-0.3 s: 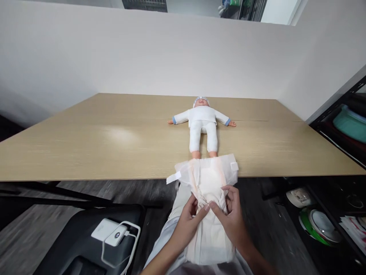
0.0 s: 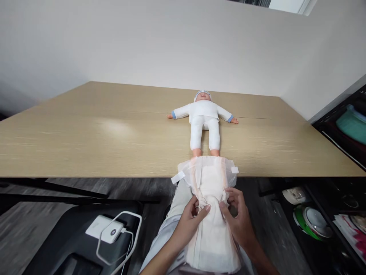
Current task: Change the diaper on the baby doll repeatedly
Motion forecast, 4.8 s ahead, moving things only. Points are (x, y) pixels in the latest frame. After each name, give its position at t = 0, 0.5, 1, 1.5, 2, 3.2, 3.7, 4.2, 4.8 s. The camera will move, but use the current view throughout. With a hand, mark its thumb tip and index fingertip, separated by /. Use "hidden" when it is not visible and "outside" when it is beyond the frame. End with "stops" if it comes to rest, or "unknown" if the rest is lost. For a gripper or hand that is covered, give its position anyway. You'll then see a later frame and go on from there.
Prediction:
baby doll in white clothes: (204, 114) (204, 114) (204, 114) (204, 114) (204, 115) (200, 104) (203, 107) (202, 114) (201, 114)
white disposable diaper: (210, 209) (209, 208) (209, 207) (206, 195) (204, 194) hidden (202, 140) stops
left hand: (211, 207)/(210, 197) (209, 206)/(207, 199) (210, 206)/(208, 200) (187, 153)/(200, 144) (208, 151)/(217, 151) (214, 109)/(217, 98) (212, 127)/(216, 117) (185, 148)/(194, 140) (183, 146)/(195, 143)
right hand: (221, 202)/(226, 192) (236, 180)/(237, 167) (206, 184)/(205, 166) (198, 184)/(197, 166) (198, 185)/(196, 166) unknown

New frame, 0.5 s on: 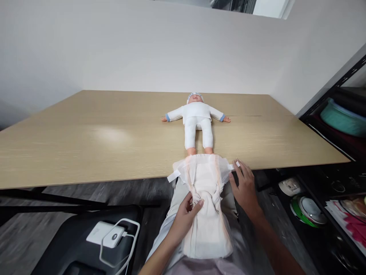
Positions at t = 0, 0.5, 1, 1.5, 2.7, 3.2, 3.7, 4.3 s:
baby doll in white clothes: (197, 115) (197, 115) (197, 115) (196, 116) (191, 105) (194, 108) (194, 114) (193, 115)
white disposable diaper: (206, 203) (206, 201) (202, 191) (200, 190) hidden (196, 140) stops
left hand: (204, 200)/(203, 195) (206, 199)/(204, 195) (182, 153)/(194, 143) (202, 149)/(210, 149) (203, 109)/(205, 99) (203, 125)/(206, 116) (180, 148)/(188, 140) (177, 147)/(189, 142)
right hand: (230, 174)/(231, 163) (202, 180)/(199, 164) (194, 181)/(192, 164) (194, 182)/(191, 164) unknown

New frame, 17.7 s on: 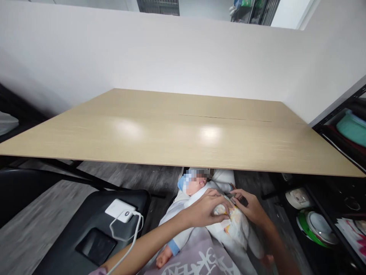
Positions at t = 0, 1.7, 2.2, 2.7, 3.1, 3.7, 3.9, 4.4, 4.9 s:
baby doll in white clothes: (217, 214) (214, 211) (212, 219) (211, 220) (212, 221) (220, 224) (222, 206) (220, 171) (213, 161)
white disposable diaper: (233, 225) hidden hidden (221, 174) stops
left hand: (230, 222)/(229, 213) (243, 227)/(245, 210) (239, 240)/(241, 222) (239, 242)/(242, 223) (236, 240)/(237, 226) (186, 225)/(182, 210) (187, 184)/(180, 165) (196, 157)/(195, 143) (185, 149)/(183, 142)

